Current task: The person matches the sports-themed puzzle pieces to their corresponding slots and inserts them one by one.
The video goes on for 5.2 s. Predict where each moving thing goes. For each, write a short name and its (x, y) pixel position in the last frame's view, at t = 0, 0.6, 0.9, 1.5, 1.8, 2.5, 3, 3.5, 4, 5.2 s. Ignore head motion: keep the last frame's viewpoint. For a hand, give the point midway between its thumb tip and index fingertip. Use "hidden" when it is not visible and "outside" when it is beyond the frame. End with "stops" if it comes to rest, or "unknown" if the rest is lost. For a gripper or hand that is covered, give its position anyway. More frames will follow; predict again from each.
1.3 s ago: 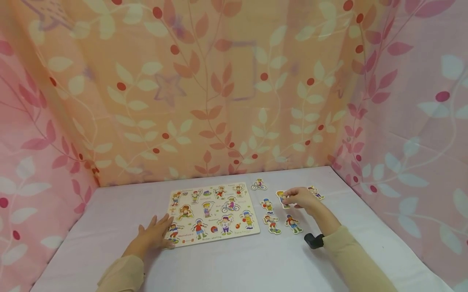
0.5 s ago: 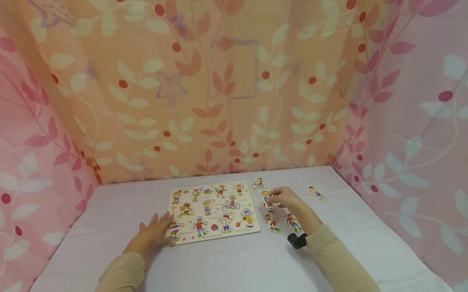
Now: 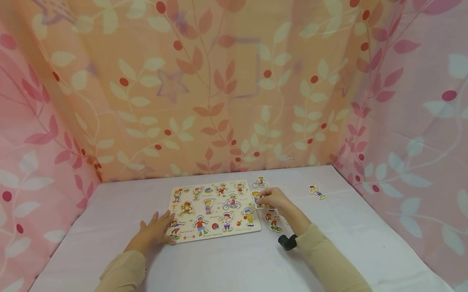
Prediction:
blond child in purple puzzle piece: (259, 200) (245, 202) (238, 203) (228, 204) (223, 205) (213, 207) (209, 206) stops
right hand: (256, 200) (242, 203) (235, 204) (224, 205) (219, 205) (211, 207) (207, 209) (208, 206) (232, 190) (260, 182)

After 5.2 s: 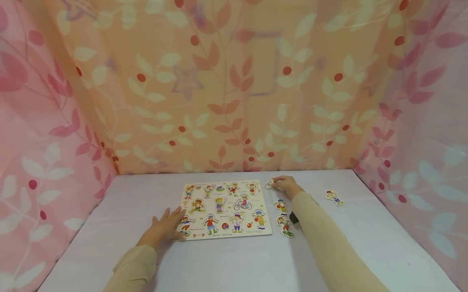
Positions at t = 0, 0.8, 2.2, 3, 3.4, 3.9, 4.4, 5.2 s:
cyclist puzzle piece: (273, 185) (273, 185) (271, 188) (257, 195) (249, 199) (243, 203) stops
right hand: (273, 184) (273, 188) (270, 189) (256, 196) (246, 201) (241, 205) (241, 205) (276, 187)

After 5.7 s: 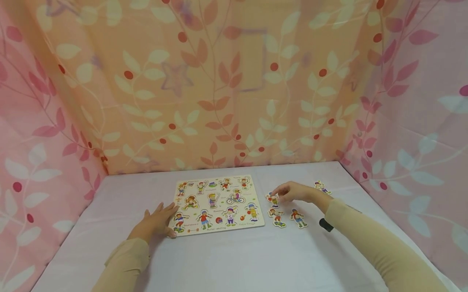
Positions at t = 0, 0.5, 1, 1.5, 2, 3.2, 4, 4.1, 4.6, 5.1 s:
skateboarder puzzle piece: (277, 218) (277, 218) (277, 218) (278, 217) (273, 211) (241, 210) (223, 212) (219, 213) (206, 216) (198, 219)
right hand: (274, 199) (277, 211) (274, 215) (276, 215) (272, 209) (238, 207) (220, 210) (217, 210) (204, 213) (196, 216)

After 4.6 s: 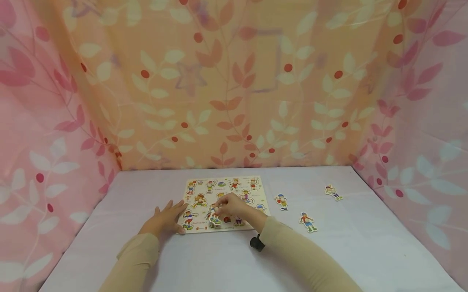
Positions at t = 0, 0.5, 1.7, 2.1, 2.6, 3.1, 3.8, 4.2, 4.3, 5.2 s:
skateboarder puzzle piece: (215, 215) (207, 217) (188, 219) stops
right hand: (213, 212) (205, 214) (187, 219) (192, 214) (225, 199) (262, 188) (297, 193) (307, 205) (308, 209) (307, 220)

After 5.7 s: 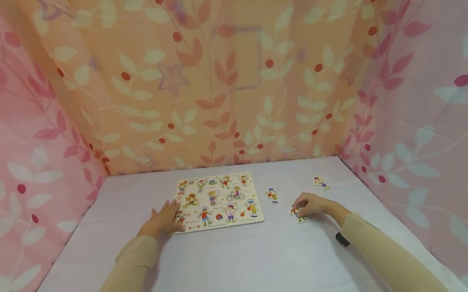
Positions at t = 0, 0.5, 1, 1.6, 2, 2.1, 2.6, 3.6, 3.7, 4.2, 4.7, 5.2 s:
red-shirted roller skater puzzle piece: (299, 213) (299, 212) (287, 205) (269, 200) (260, 200) (258, 199) (252, 201) (232, 205) (231, 205) (223, 210) (215, 212) (206, 215)
right hand: (295, 215) (295, 215) (284, 207) (267, 203) (257, 201) (255, 201) (249, 202) (229, 207) (228, 208) (219, 212) (210, 215) (202, 217)

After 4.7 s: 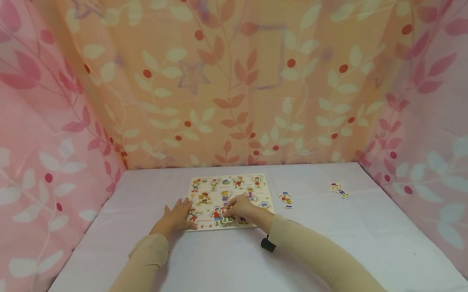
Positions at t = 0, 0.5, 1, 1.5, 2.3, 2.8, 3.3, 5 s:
red-shirted roller skater puzzle piece: (227, 213) (218, 215) stops
right hand: (222, 215) (214, 217) (216, 212) (251, 193) (295, 179) (313, 179) (334, 183) (341, 191)

